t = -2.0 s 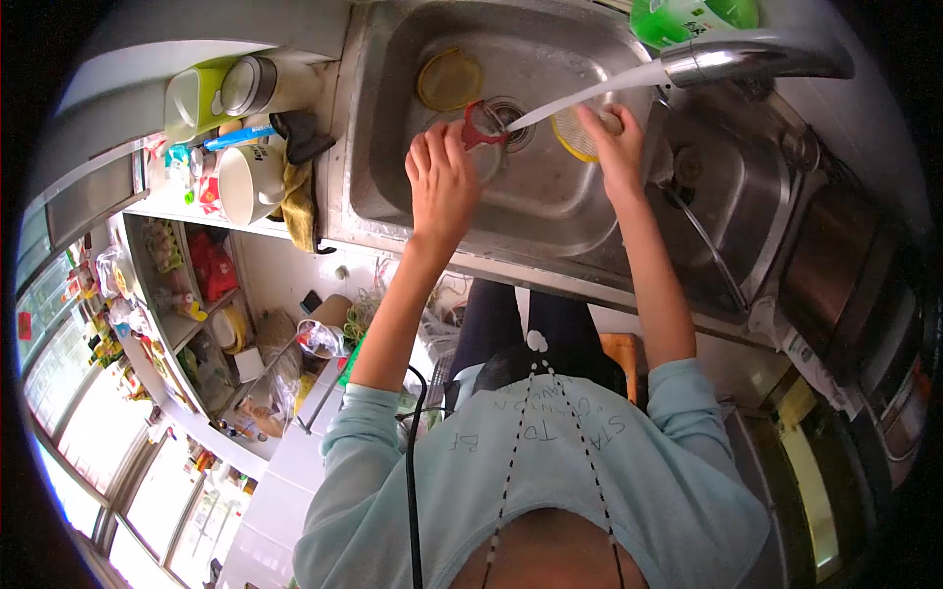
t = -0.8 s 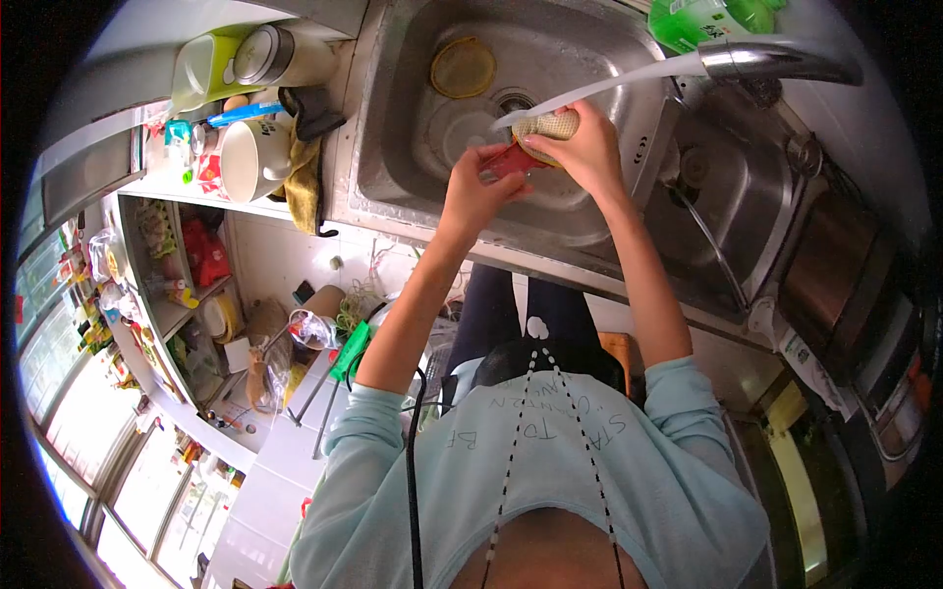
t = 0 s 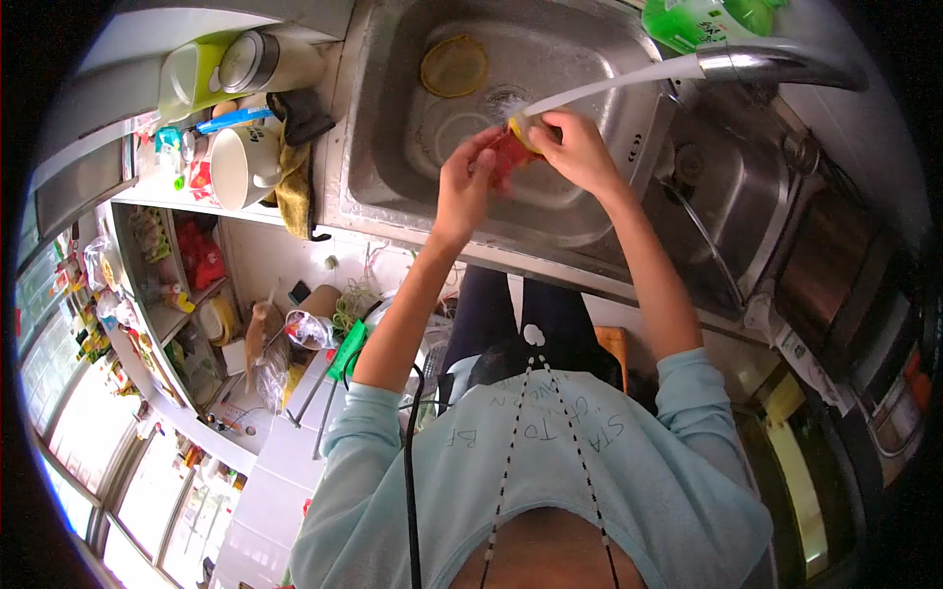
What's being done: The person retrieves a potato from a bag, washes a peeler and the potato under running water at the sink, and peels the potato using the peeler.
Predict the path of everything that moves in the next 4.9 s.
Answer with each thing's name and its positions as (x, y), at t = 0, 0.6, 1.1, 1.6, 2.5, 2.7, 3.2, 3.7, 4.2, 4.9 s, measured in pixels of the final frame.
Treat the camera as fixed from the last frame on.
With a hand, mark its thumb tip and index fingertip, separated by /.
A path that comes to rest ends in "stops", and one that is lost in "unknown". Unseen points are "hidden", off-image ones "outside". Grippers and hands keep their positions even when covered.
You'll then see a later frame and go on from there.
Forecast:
red vegetable peeler: (507, 152) (492, 132) (525, 115) (510, 125) (517, 113) (518, 106) (501, 151) (536, 165) (549, 144) (292, 217)
yellow mesh sponge: (528, 133) (587, 115) (553, 113) stops
left hand: (492, 150)/(499, 133) (487, 146)/(486, 125) (526, 130)/(535, 125) (512, 137)/(520, 131) (499, 111)/(523, 111) (505, 108)/(528, 105) (484, 178)/(514, 118) (521, 219)/(563, 147) (520, 213)/(524, 180) (335, 389)/(332, 381)
right hand: (531, 133)/(533, 128) (591, 104)/(595, 100) (535, 116)/(527, 121) (524, 110)/(507, 122) (651, 93)/(655, 76) (650, 69)/(658, 57) (671, 93)/(669, 79) (548, 218)/(555, 175) (553, 169)/(560, 138) (298, 243)/(324, 216)

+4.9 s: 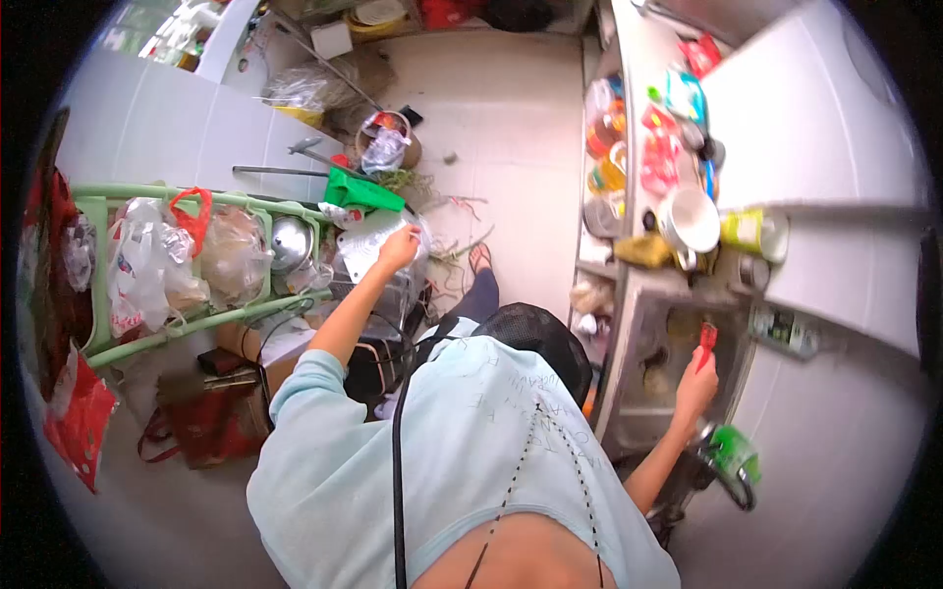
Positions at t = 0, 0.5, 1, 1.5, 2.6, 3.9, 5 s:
red vegetable peeler: (707, 340) (571, 74) (555, 0) outside hidden hidden hidden
potato: hidden outside outside outside (498, 8) (718, 426) (680, 402)
left hand: (415, 240)/(418, 232) (366, 189)/(361, 179) (390, 43)/(377, 35) outside (491, 22)/(488, 38) (728, 422)/(716, 423) (693, 385)/(677, 380)
right hand: (699, 347)/(698, 351) (567, 77)/(576, 81) (560, 7)/(563, 2) outside outside (709, 435)/(714, 438) (688, 401)/(688, 407)

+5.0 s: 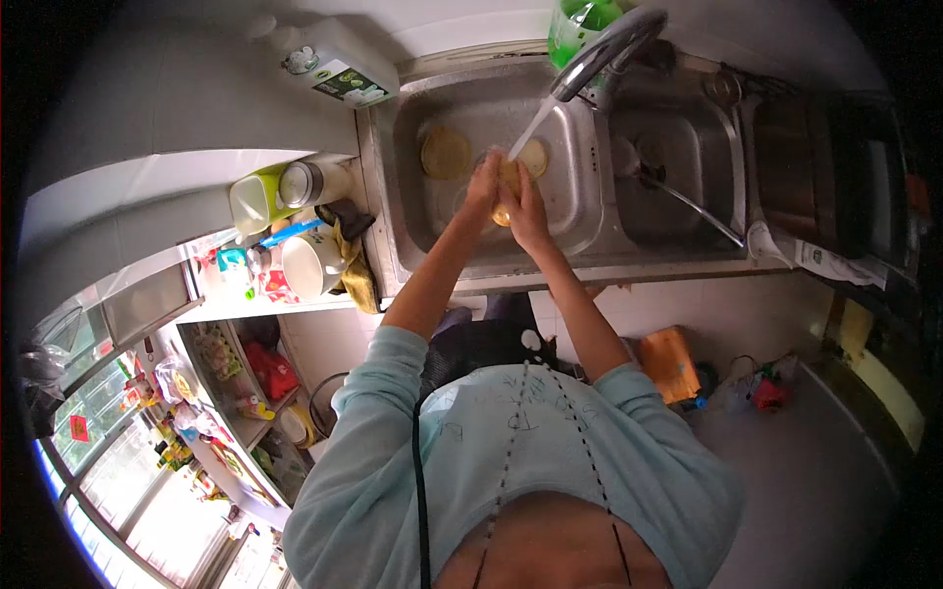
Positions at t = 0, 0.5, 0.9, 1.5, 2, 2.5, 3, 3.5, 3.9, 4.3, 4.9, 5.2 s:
potato: (507, 191) (489, 166) (491, 167) (504, 164) (500, 157) (515, 188) (504, 156) (531, 144) (516, 149) (510, 159) (508, 160) (517, 162)
left hand: (493, 152)/(501, 162) (497, 158)/(484, 150) (483, 148)/(478, 148) (494, 142)/(487, 135) (474, 137)/(503, 133) (500, 157)/(530, 166) (476, 126)/(505, 128) (498, 125)/(531, 124) (473, 125)/(514, 120) (482, 136)/(498, 132) (473, 122)/(501, 134) (500, 117)/(525, 127)
right hand: (500, 184)/(520, 161) (506, 165)/(501, 156) (507, 156)/(501, 156) (528, 162)/(513, 152) (511, 151)/(513, 139) (502, 194)/(521, 151) (500, 120)/(505, 110) (518, 147)/(538, 123) (507, 143)/(514, 120) (514, 149)/(503, 135) (509, 135)/(511, 136) (519, 146)/(528, 135)

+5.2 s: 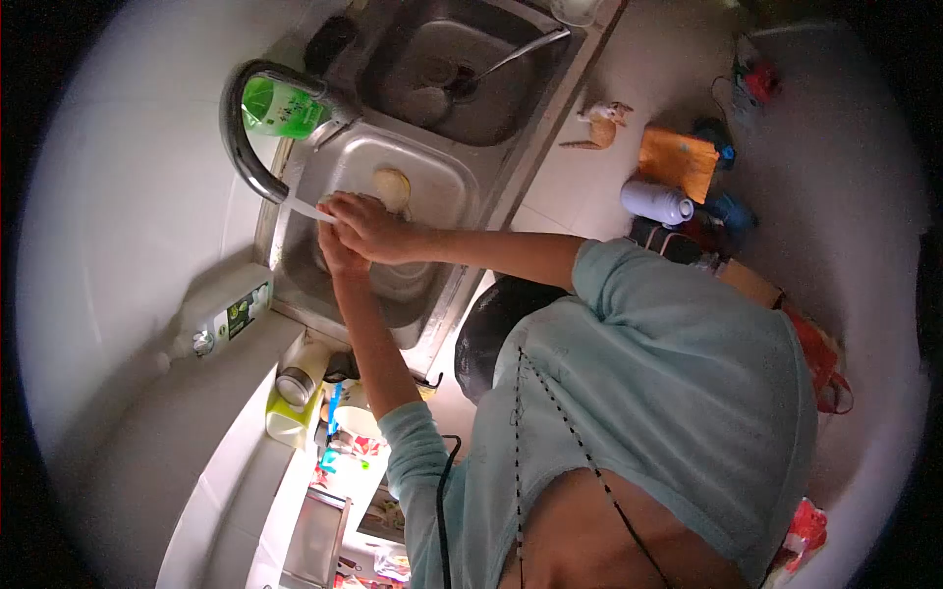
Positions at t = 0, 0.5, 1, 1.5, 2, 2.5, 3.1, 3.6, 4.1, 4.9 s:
potato: (347, 231) (356, 219) (338, 229) (330, 239) (349, 281) (370, 299) (367, 330) (375, 319) (374, 307) (383, 299)
left hand: (315, 216)/(337, 197) (315, 222)/(328, 188) (302, 237)/(315, 207) (308, 250)/(316, 223) (328, 280)/(342, 250) (334, 309)/(349, 275) (344, 342)/(346, 312) (344, 341)/(353, 308) (345, 333)/(356, 297) (359, 318)/(372, 290)
right hand: (330, 227)/(328, 212) (314, 163)/(294, 157) (313, 158)/(317, 151) (313, 180)/(306, 171) (361, 292)/(347, 278) (390, 291)/(376, 281) (394, 312)/(383, 302) (392, 308)/(382, 306) (376, 265)/(387, 264) (390, 283)/(373, 271)

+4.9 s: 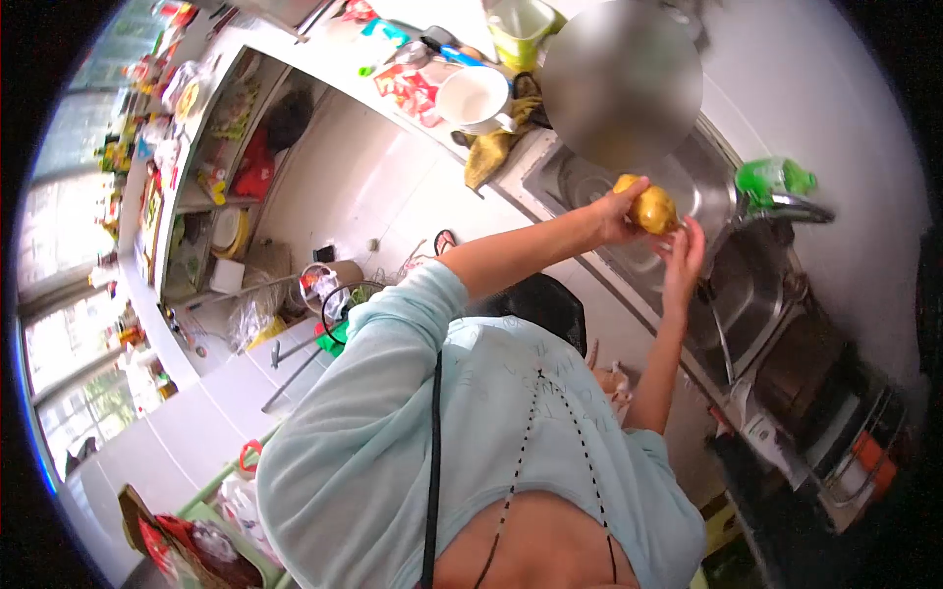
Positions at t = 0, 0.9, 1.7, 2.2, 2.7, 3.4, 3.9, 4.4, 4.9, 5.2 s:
red vegetable peeler: hidden (127, 207) (164, 193) (154, 241) (242, 311) (276, 289) (279, 288) (289, 292) (291, 286) (284, 298)
potato: (648, 205) (240, 229) (241, 287) (255, 255) (292, 294) (300, 291) (303, 293) (308, 297) (321, 303) (315, 299)
left hand: (645, 178)/(654, 197) (241, 221)/(230, 220) (233, 294)/(244, 293) (256, 265)/(257, 259) (284, 293)/(299, 298) (296, 291)/(308, 300) (305, 301)/(306, 305) (311, 305)/(311, 310) (327, 306)/(324, 314) (319, 304)/(317, 309)
right hand: (682, 232)/(685, 217) (393, 147)/(405, 137) (182, 181)/(175, 188) (170, 227)/(170, 235) (260, 309)/(260, 320) (289, 292)/(296, 296) (289, 289)/(290, 301) (302, 292)/(300, 305) (305, 288)/(304, 298) (293, 297)/(291, 307)

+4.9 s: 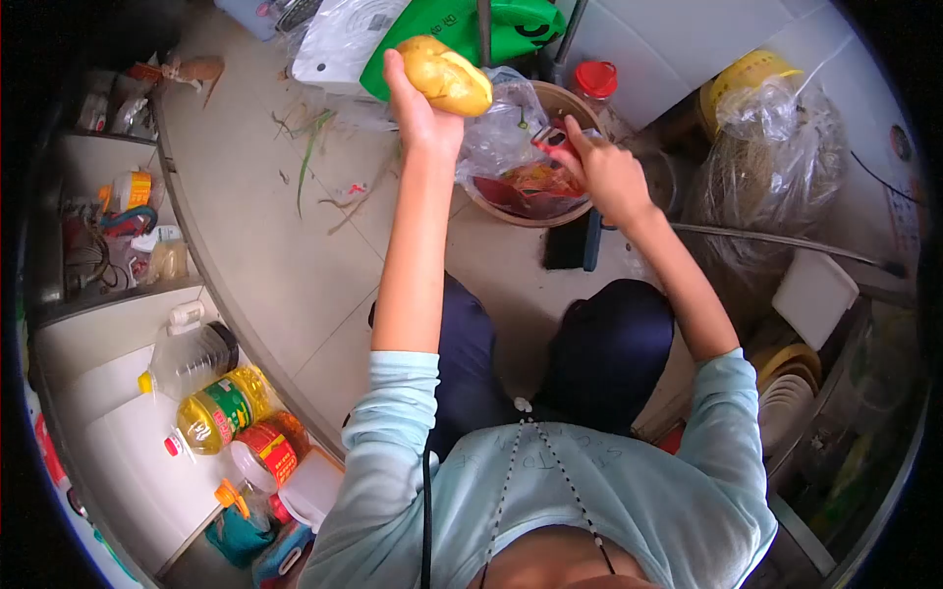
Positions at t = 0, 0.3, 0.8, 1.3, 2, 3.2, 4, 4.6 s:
red vegetable peeler: (560, 146) (589, 85) (506, 118) (570, 118) (579, 167) (558, 156) (559, 146) (508, 76)
potato: (443, 77) (457, 88) (463, 97) (493, 84) (486, 79) (482, 84) (456, 70) (502, 88)
left hand: (377, 58)/(425, 42) (399, 58)/(446, 53) (420, 63)/(447, 58) (442, 54)/(469, 49) (442, 54)/(469, 46) (430, 58)/(458, 53) (401, 44)/(433, 38) (459, 46)/(474, 43)
right hand: (555, 155)/(572, 123) (573, 109)/(597, 79) (512, 133)/(522, 86) (572, 128)/(584, 85) (567, 172)/(573, 141) (557, 169)/(563, 146) (563, 148)/(565, 118) (523, 93)/(520, 61)

